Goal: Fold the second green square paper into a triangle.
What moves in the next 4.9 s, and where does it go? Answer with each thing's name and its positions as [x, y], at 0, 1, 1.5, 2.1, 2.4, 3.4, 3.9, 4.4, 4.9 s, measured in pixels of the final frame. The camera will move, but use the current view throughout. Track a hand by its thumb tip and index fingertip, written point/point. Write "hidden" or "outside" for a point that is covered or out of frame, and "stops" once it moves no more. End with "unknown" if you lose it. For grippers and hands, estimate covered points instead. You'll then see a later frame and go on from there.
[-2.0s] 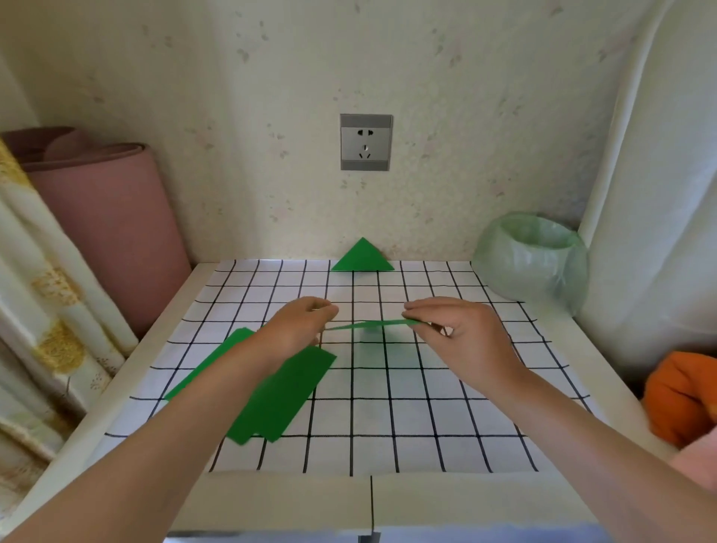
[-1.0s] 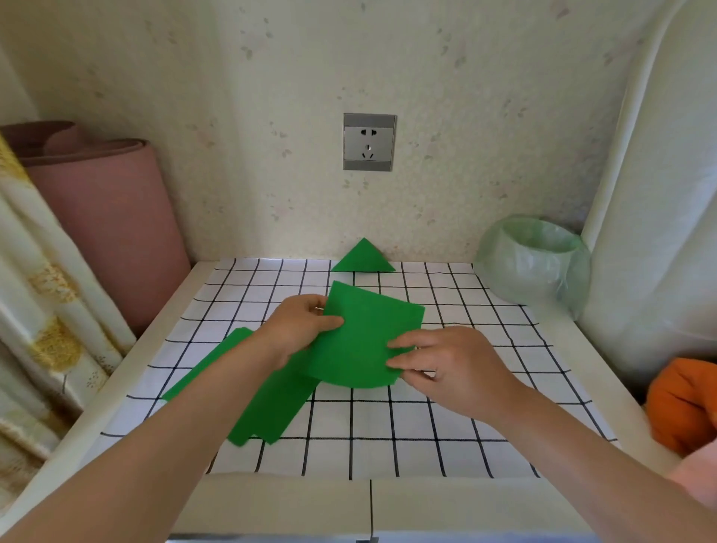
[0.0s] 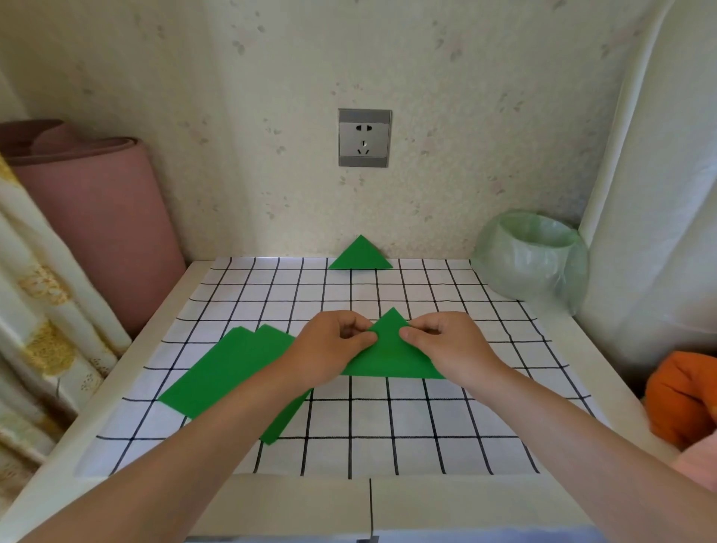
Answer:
green square paper: [388, 352] [387, 354] [389, 358] [398, 370] [394, 379] [389, 391] [405, 396] [394, 387] [395, 390]
left hand: [375, 336]/[381, 335] [380, 326]/[392, 319] [388, 326]/[402, 321] [390, 338]/[400, 328] [378, 357]/[383, 329] [382, 366]/[392, 355] [390, 391]/[392, 400] [398, 422]/[386, 428] [404, 447]/[402, 423]
right hand: [401, 328]/[393, 331] [393, 324]/[402, 348] [398, 324]/[397, 340] [397, 333]/[394, 342] [392, 343]/[392, 354] [392, 361]/[382, 361] [396, 366]/[383, 364] [399, 386]/[391, 372] [423, 427]/[414, 431]

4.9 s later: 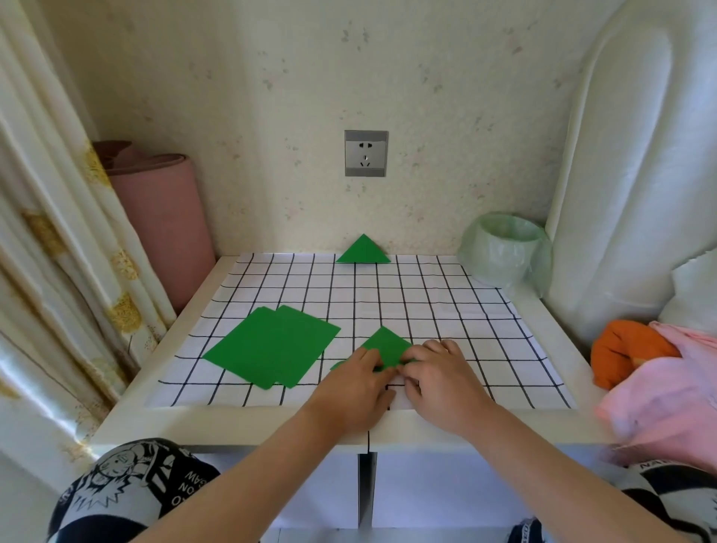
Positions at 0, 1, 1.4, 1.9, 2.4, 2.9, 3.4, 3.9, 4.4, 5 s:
green square paper: [388, 348] [378, 354] [382, 348] [395, 353] [399, 354] [392, 343] [381, 323] [373, 326] [347, 301] [363, 318]
left hand: [393, 387]/[393, 375] [325, 376]/[327, 394] [383, 385]/[389, 369] [419, 391]/[416, 358] [398, 372]/[401, 349] [392, 354]/[389, 344] [382, 302]/[384, 307] [376, 300]/[380, 305] [339, 284]/[343, 291] [364, 292]/[368, 298]
right hand: [409, 374]/[403, 382] [406, 376]/[402, 383] [403, 377]/[405, 385] [438, 370]/[433, 374] [445, 363]/[441, 354] [407, 360]/[401, 353] [394, 307]/[389, 307] [385, 303]/[387, 307] [416, 283]/[414, 285] [377, 292]/[375, 298]

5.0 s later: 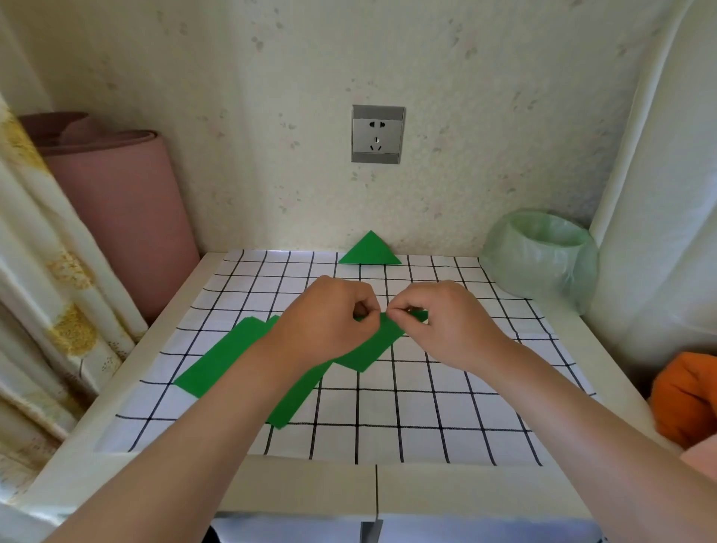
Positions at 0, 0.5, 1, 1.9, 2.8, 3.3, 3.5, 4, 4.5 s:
green square paper: [372, 345] [373, 318] [375, 356] [367, 300] [391, 321] [405, 336] [405, 339] [398, 364] [387, 381]
left hand: [374, 312]/[379, 319] [306, 310]/[308, 316] [370, 333]/[382, 319] [363, 311]/[374, 300] [378, 307]/[376, 277] [363, 319]/[372, 303] [363, 323]/[370, 309] [362, 349]/[363, 345] [360, 362]/[364, 359]
right hand: [391, 312]/[387, 319] [409, 292]/[402, 300] [384, 319]/[380, 318] [383, 318]/[385, 318] [398, 306]/[393, 308] [404, 323]/[399, 324] [404, 326]/[399, 326] [394, 348]/[394, 351] [385, 361]/[393, 358]

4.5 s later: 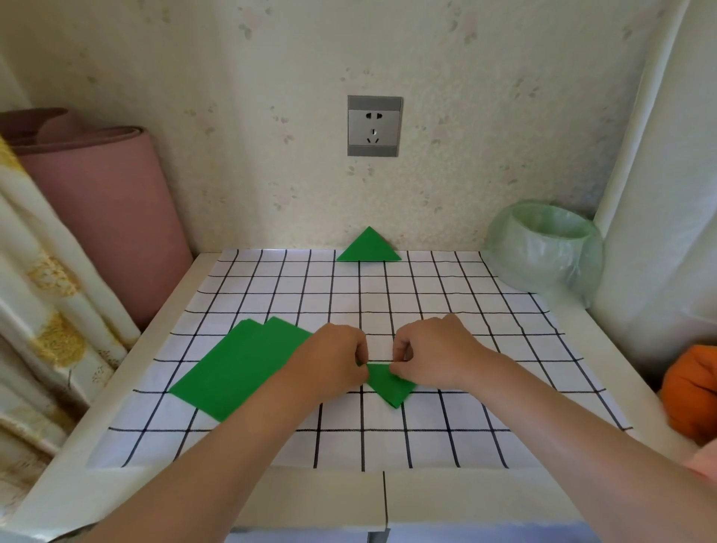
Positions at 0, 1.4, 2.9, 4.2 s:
green square paper: [391, 383] [413, 377] [402, 383] [397, 386]
left hand: [362, 363]/[367, 361] [407, 402]/[419, 388] [396, 417]/[404, 417] [399, 350]/[394, 359]
right hand: [388, 362]/[396, 359] [440, 393]/[426, 392] [446, 385]/[439, 400] [405, 347]/[402, 353]

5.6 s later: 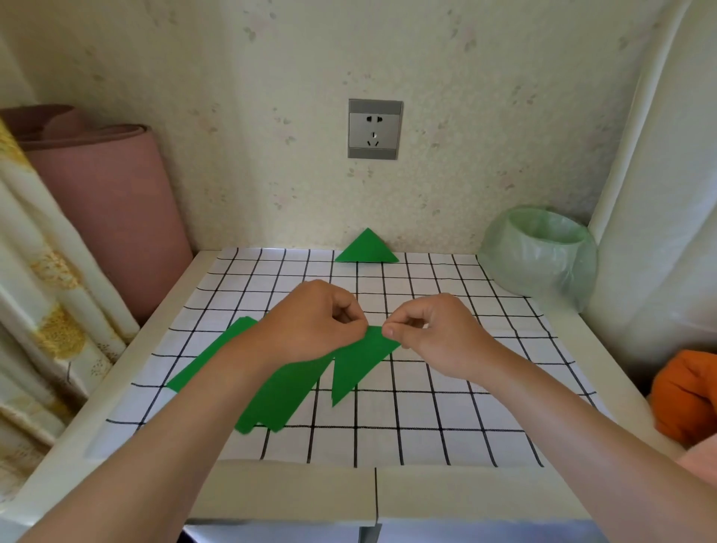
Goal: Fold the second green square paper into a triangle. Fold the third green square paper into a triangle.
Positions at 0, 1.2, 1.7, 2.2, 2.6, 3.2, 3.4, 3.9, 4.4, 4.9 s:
green square paper: [361, 357] [386, 351] [404, 326] [372, 319] [341, 287] [373, 255] [368, 252] stops
left hand: [364, 324]/[366, 332] [372, 321]/[385, 333] [338, 301]/[345, 295] [362, 292]/[369, 294] [326, 266]/[331, 266] [341, 264]/[346, 257] [342, 261]/[347, 256] [341, 258]/[339, 241] [340, 260]/[337, 240] [310, 309]/[316, 290]
right hand: [384, 328]/[383, 335] [387, 309]/[383, 316] [412, 285]/[407, 293] [379, 298]/[374, 304] [400, 301]/[399, 311] [398, 261]/[395, 258] [389, 261]/[389, 260] [389, 259]/[393, 260] [388, 260]/[397, 249] [319, 319]/[313, 305]

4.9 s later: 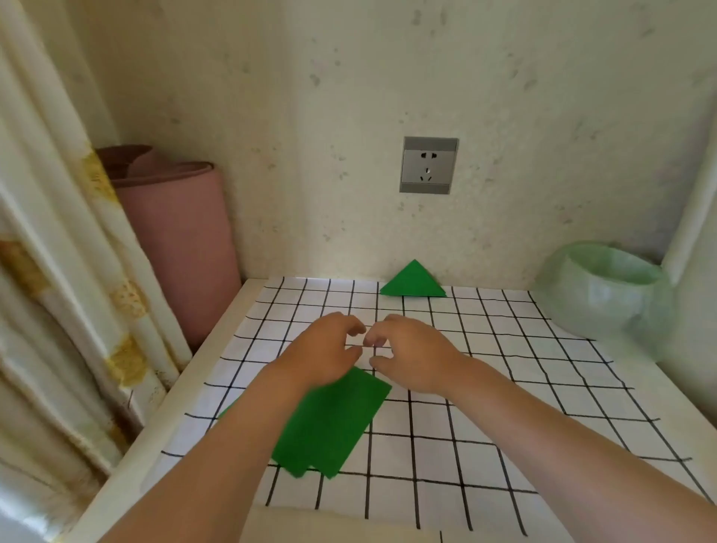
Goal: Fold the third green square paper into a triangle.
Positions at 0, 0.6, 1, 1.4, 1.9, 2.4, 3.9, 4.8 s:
green square paper: [328, 414] [329, 404] [331, 397] [334, 389] [342, 392] [438, 404] [439, 377] [436, 381]
left hand: [360, 345]/[365, 325] [320, 451]/[314, 375] [317, 424]/[315, 381] [320, 438]/[320, 383] [325, 433]/[331, 395] [421, 426]/[417, 430] [433, 362]/[436, 367] [437, 358]/[454, 341]
right hand: [370, 357]/[363, 341] [320, 452]/[328, 388] [335, 424]/[328, 382] [360, 401]/[353, 400] [357, 413]/[382, 425] [474, 404]/[455, 416] [460, 346]/[448, 360] [450, 362]/[447, 370]

